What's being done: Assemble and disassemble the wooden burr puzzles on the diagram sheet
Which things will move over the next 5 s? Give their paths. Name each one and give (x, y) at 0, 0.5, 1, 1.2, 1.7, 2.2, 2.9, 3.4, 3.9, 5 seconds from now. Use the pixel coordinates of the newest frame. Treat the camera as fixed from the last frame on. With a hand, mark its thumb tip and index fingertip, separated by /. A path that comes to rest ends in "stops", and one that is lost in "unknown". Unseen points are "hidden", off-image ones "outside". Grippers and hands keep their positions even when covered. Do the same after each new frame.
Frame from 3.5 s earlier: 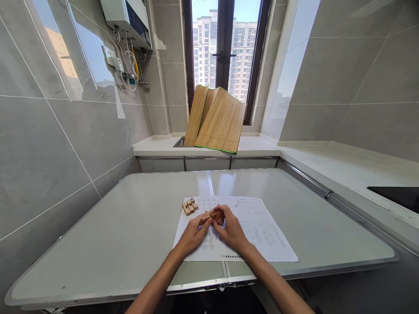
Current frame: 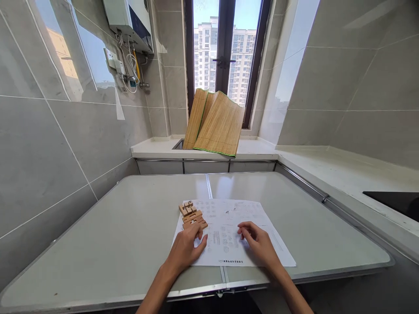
small light wooden block burr puzzle: (187, 208) (187, 208) (187, 208) (187, 208) (187, 208) (187, 208) (188, 205) (184, 203) (229, 226) (240, 232)
left hand: (205, 236)/(199, 242) (198, 250)/(183, 263) (196, 252)/(183, 265) (196, 252)/(182, 265) (196, 251)/(182, 265) (196, 252)/(182, 266) (196, 206)/(189, 196) (189, 205)/(182, 197) (234, 243)/(233, 214) (236, 244)/(234, 218)
right hand: (241, 227)/(239, 229) (250, 238)/(246, 240) (247, 241)/(244, 242) (246, 241)/(243, 242) (246, 240)/(244, 242) (247, 240)/(244, 242) (246, 239)/(243, 242) (247, 238)/(244, 241) (247, 237)/(244, 240) (244, 243)/(249, 225)

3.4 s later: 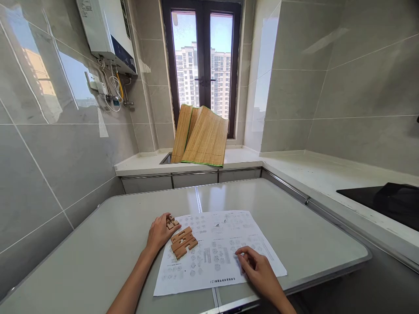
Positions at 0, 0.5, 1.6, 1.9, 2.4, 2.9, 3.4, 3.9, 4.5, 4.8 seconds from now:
small light wooden block burr puzzle: (172, 223) (219, 243) (230, 249) (234, 250) (233, 250) (234, 253) (233, 256) stops
left hand: (178, 224)/(171, 216) (225, 262)/(223, 229) (226, 263)/(224, 234) (233, 262)/(228, 236) (232, 263)/(227, 237) (234, 268)/(230, 240) (239, 275)/(234, 245) (241, 279)/(235, 247) (241, 278)/(234, 247) (240, 281)/(236, 250)
right hand: (238, 255)/(236, 258) (237, 254)/(235, 257) (235, 260)/(240, 239) (237, 258)/(243, 247) (236, 255)/(248, 253) (251, 246)/(246, 252) (241, 255)/(238, 255) (243, 255)/(241, 253) (241, 258)/(242, 261) (242, 255)/(240, 255)

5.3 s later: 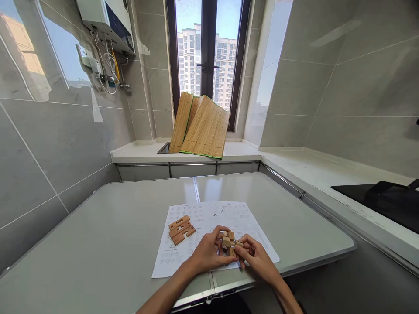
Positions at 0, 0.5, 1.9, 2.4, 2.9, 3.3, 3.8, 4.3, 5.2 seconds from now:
small light wooden block burr puzzle: (230, 243) (231, 243) (232, 243) (219, 228) (224, 230) (226, 234) (227, 240) (230, 238) (241, 211)
left hand: (238, 262)/(231, 235) (238, 265)/(234, 235) (238, 265)/(233, 235) (225, 233)/(216, 217) (230, 242)/(222, 222) (229, 247)/(225, 224) (232, 255)/(230, 232) (234, 257)/(232, 228) (229, 249)/(224, 221)
right hand: (238, 245)/(241, 250) (238, 244)/(243, 257) (243, 236)/(242, 251) (225, 249)/(231, 245) (233, 240)/(231, 235) (235, 241)/(233, 236) (234, 246)/(230, 239) (236, 242)/(232, 237) (244, 213)/(244, 221)

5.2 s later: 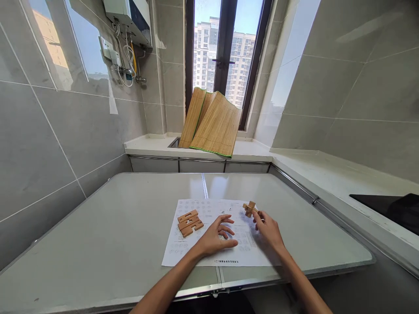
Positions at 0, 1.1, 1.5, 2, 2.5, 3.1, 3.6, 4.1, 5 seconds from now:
reddish-brown flat-slat wooden burr puzzle: (190, 223) (190, 223) (190, 223) (190, 223) (190, 223) (189, 222) (190, 223) (188, 221) (195, 208)
small light wooden block burr puzzle: (250, 209) (243, 204) stops
left hand: (238, 245)/(234, 217) (235, 250)/(237, 242) (192, 248)/(193, 247) (187, 246)/(183, 254) (186, 244)/(182, 252) (187, 229)/(180, 213) (188, 214)/(183, 217) (187, 207)/(184, 213) (191, 207)/(189, 199)
right hand: (253, 212)/(253, 220) (238, 241)/(240, 248) (240, 238)/(241, 246) (243, 237)/(243, 244) (243, 237)/(243, 244) (242, 237)/(242, 244) (213, 236)/(209, 232) (196, 238)/(198, 233) (207, 208)/(204, 215)

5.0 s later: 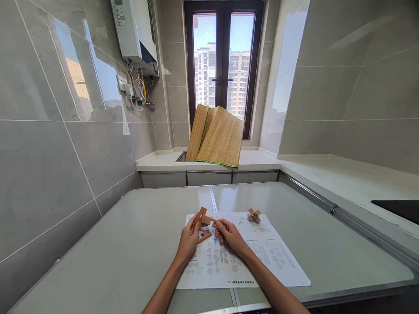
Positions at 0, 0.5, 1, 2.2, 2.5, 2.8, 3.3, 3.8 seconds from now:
left hand: (201, 221)/(199, 212) (201, 227)/(201, 211) (202, 226)/(202, 211) (204, 230)/(206, 214) (203, 231)/(202, 212) (202, 229)/(203, 213) (204, 228)/(207, 215) (206, 230)/(211, 218)
right hand: (217, 222)/(214, 228) (218, 223)/(213, 227) (216, 224)/(210, 227) (210, 225)/(209, 231) (209, 226)/(207, 231) (209, 226)/(205, 226) (209, 227)/(203, 227) (209, 228)/(207, 232)

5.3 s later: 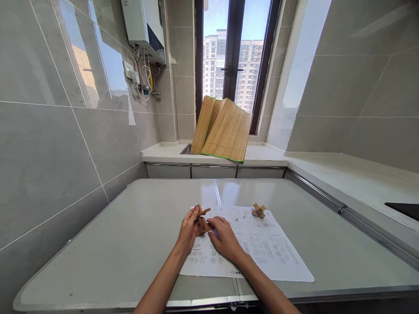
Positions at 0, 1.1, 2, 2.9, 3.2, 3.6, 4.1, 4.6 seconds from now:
reddish-brown flat-slat wooden burr puzzle: (202, 221) (207, 219) (205, 228) (242, 208) (249, 210) stops
left hand: (199, 209)/(202, 209) (204, 212)/(208, 212) (205, 212)/(211, 217) (199, 209)/(204, 213) (200, 209)/(204, 214) stops
right hand: (212, 232)/(206, 222) (222, 213)/(218, 214) (213, 224)/(212, 226) (240, 209)/(241, 211) (243, 208)/(244, 211) (228, 211)/(230, 215) (214, 224)/(214, 229) (214, 223)/(213, 228)

